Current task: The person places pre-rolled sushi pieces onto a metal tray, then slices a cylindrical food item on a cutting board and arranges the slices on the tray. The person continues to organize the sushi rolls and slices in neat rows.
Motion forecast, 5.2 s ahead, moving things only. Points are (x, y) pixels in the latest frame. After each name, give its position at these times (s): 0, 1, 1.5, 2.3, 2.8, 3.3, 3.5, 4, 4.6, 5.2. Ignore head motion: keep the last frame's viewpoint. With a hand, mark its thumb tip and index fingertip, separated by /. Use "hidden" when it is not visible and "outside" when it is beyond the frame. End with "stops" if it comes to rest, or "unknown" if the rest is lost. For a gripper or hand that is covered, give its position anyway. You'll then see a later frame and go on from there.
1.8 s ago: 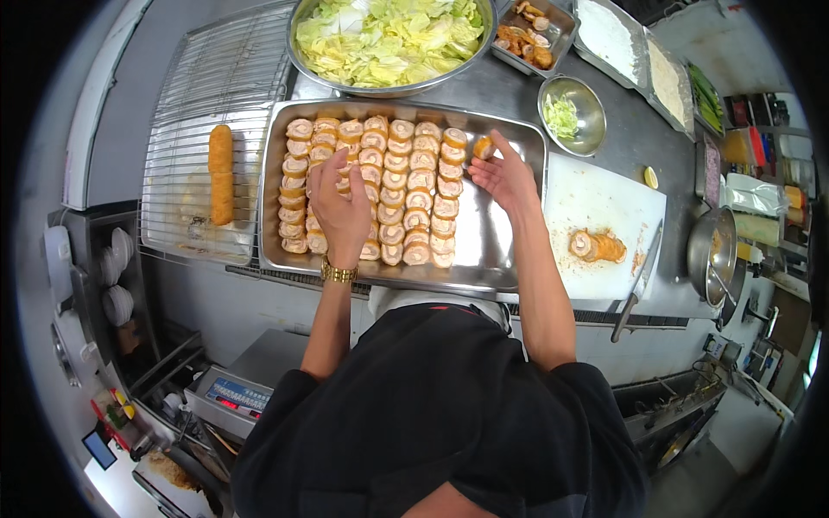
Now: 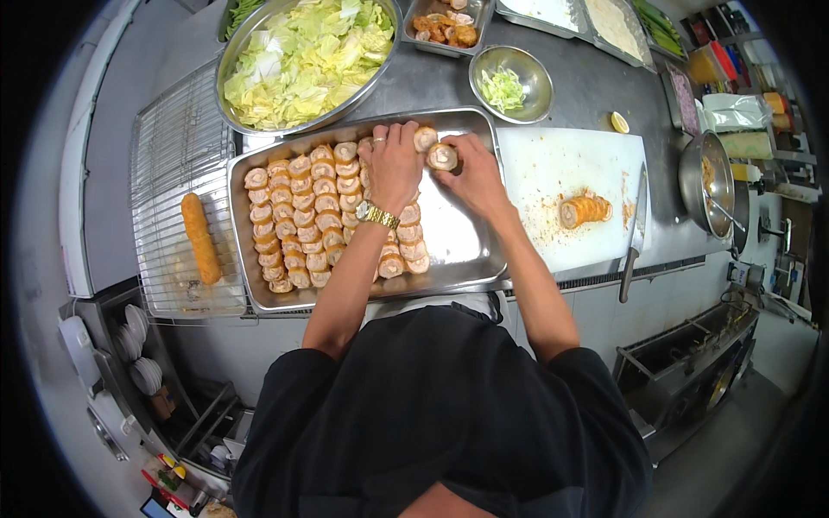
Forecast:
round fried roll slice: (442, 157) (429, 151) stops
round fried roll slice: (569, 214) (569, 214) (569, 214) (569, 214) (569, 214) (569, 203) (566, 206) (534, 186) (428, 165) (429, 166)
left hand: (423, 154)/(415, 126) (413, 143)/(410, 137) (409, 141)/(410, 127) (420, 162)/(428, 128) (421, 162)/(427, 128) (424, 165)/(426, 125) (428, 168)/(422, 125) (423, 159)/(422, 133) (408, 161)/(409, 141) (423, 167)/(430, 149)
right hand: (447, 173)/(451, 142) (421, 167)/(434, 133) (423, 160)/(435, 124) (433, 160)/(437, 144) (435, 157)/(436, 145) (579, 215)/(571, 198) (576, 214)/(572, 205) (527, 203)/(534, 169) (433, 177)/(442, 150) (442, 172)/(442, 158)

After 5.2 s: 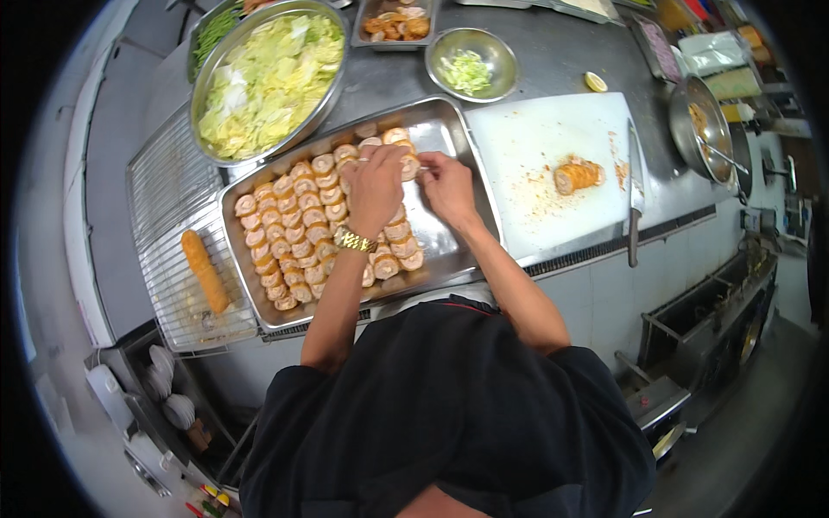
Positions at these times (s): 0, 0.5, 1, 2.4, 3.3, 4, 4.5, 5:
round fried roll slice: (563, 180) (560, 175) (563, 169) (412, 186) stops
round fried roll slice: hidden hidden hidden (551, 174) (416, 205) stops
left hand: (403, 169)/(405, 150) (416, 188)/(407, 144) (345, 204)/(320, 182) (337, 220)/(312, 202) (362, 214)/(341, 191) (355, 226)/(331, 207) (367, 225)/(347, 202) (468, 215)/(455, 185)
right hand: (423, 170)/(421, 157) (571, 184)/(563, 172) (563, 178)/(561, 157) (556, 186)/(554, 156) (544, 180)/(538, 153) (448, 230)/(442, 206) (459, 221)/(458, 190) (587, 183)/(584, 168)

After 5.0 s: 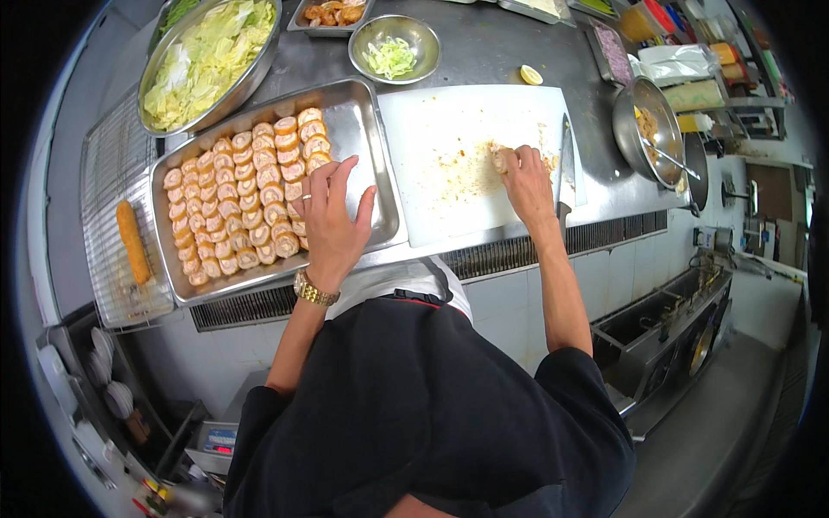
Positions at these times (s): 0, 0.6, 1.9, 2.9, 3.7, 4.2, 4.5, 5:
round fried roll slice: (500, 161) (493, 147) (502, 136) (332, 216) stops
round fried roll slice: hidden hidden (508, 161) (508, 161) (509, 153) (510, 158) (355, 211) (336, 228)
left hand: (367, 193)/(353, 160) (372, 221)/(355, 194) (316, 277)/(293, 252) (272, 267)/(245, 247) (331, 210)/(305, 169) (257, 247)/(225, 234) (270, 247)/(236, 233) (310, 231)/(305, 223)
right hand: (511, 173)/(508, 158) (505, 153)/(493, 133) (499, 141)/(491, 123) (340, 224)/(346, 193) (504, 166)/(520, 144) (502, 169)/(511, 146) (366, 223)/(361, 195) (358, 223)/(355, 212)

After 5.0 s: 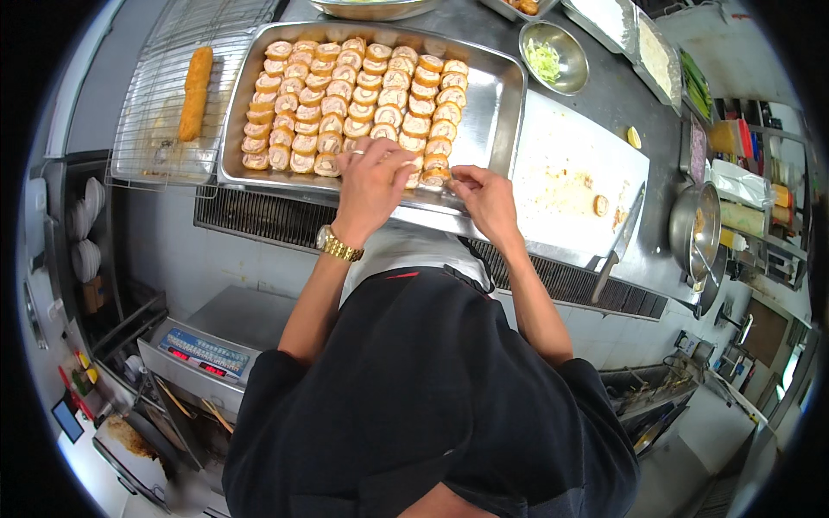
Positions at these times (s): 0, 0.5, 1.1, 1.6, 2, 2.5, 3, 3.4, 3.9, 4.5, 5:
round fried roll slice: (600, 205) (600, 205) (598, 203) (459, 187) stops
golden fried cylindrical roll: (193, 110) (193, 110) (193, 110) (193, 110) (193, 110) (193, 110) (193, 110) (193, 110) (196, 91) (204, 120) (192, 99)
left hand: (410, 170)/(410, 160) (427, 181)/(430, 175) (411, 150)/(408, 139) (380, 158)/(373, 144) (354, 177)/(342, 164) (341, 175)/(330, 162) (304, 173)/(293, 163) (325, 154)/(313, 141) (216, 92)/(190, 85) (213, 73)/(193, 66) (208, 105)/(177, 102)
right hand: (453, 185)/(453, 174) (443, 179)/(448, 176) (589, 204)/(601, 194) (459, 194)/(455, 179) (462, 197)/(456, 179) (465, 193)/(459, 172) (599, 201)/(605, 199) (583, 132)/(586, 127) (559, 182)/(557, 178) (613, 261)/(622, 263) (606, 245)/(622, 243)

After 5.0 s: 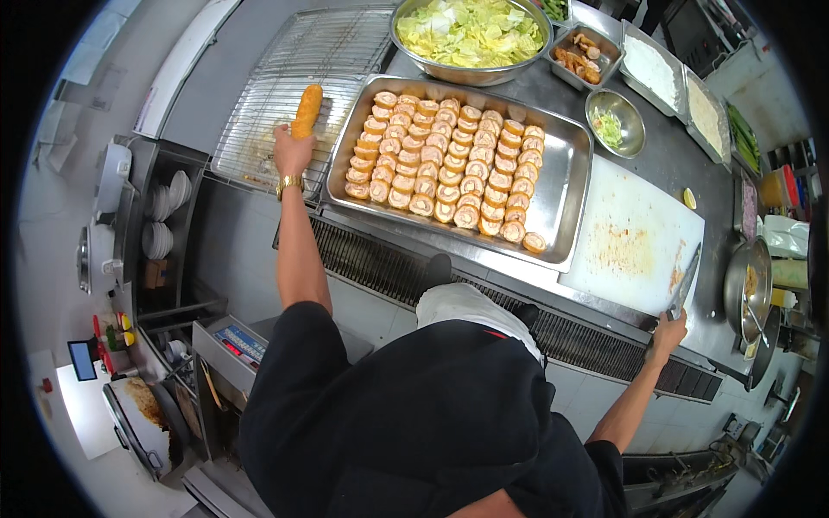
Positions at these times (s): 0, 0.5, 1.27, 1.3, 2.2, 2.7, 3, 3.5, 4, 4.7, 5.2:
golden fried cylindrical roll: (303, 124) (556, 210) (641, 275) stops
kitchen knife with dark handle: (681, 291) (635, 269) (666, 293) (666, 293) (676, 279) (657, 282) (668, 282) (672, 284) (674, 291) (665, 281) (668, 279)
left hand: (317, 134)/(287, 124) (541, 227)/(555, 181) (619, 276)/(639, 263) (619, 276)/(638, 264) (620, 272)/(637, 262) (622, 273)/(638, 263) (620, 273)/(635, 264) stops
right hand: (663, 311)/(679, 309) (632, 309)/(628, 313) (634, 331)/(637, 332) (634, 332)/(636, 333) (638, 321)/(641, 316) (626, 319)/(626, 318) (635, 324)/(635, 324) (637, 324)/(637, 323) (633, 334)/(636, 334) (629, 322)/(630, 321) (634, 319)/(635, 318)

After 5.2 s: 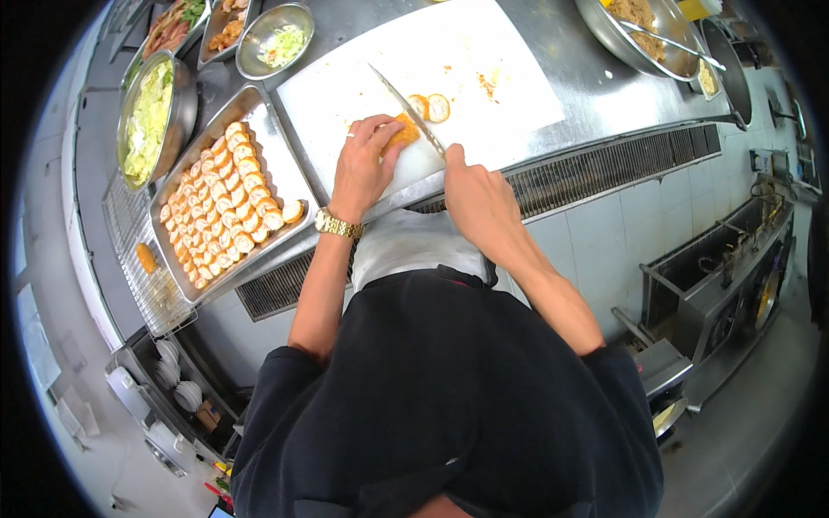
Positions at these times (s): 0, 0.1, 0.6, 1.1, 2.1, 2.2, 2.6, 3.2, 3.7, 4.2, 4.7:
golden fried cylindrical roll: (403, 133) (400, 135) (401, 138) (400, 137) (393, 142) (392, 140) (390, 141) (388, 144) stops
kitchen knife with dark handle: (416, 118) (413, 128) (425, 145) (416, 134) (407, 136) (396, 123) (410, 144) (399, 138) (406, 151) (395, 131) (393, 145)
right hand: (458, 177)/(461, 174) (461, 188)/(464, 186) (475, 216)/(478, 209) (459, 190)/(462, 184) (449, 198)/(452, 194) (436, 183)/(439, 178) (449, 201)/(451, 196) (443, 200)/(447, 195) (431, 201)/(436, 196) (428, 184)/(433, 180) (435, 208)/(439, 203)

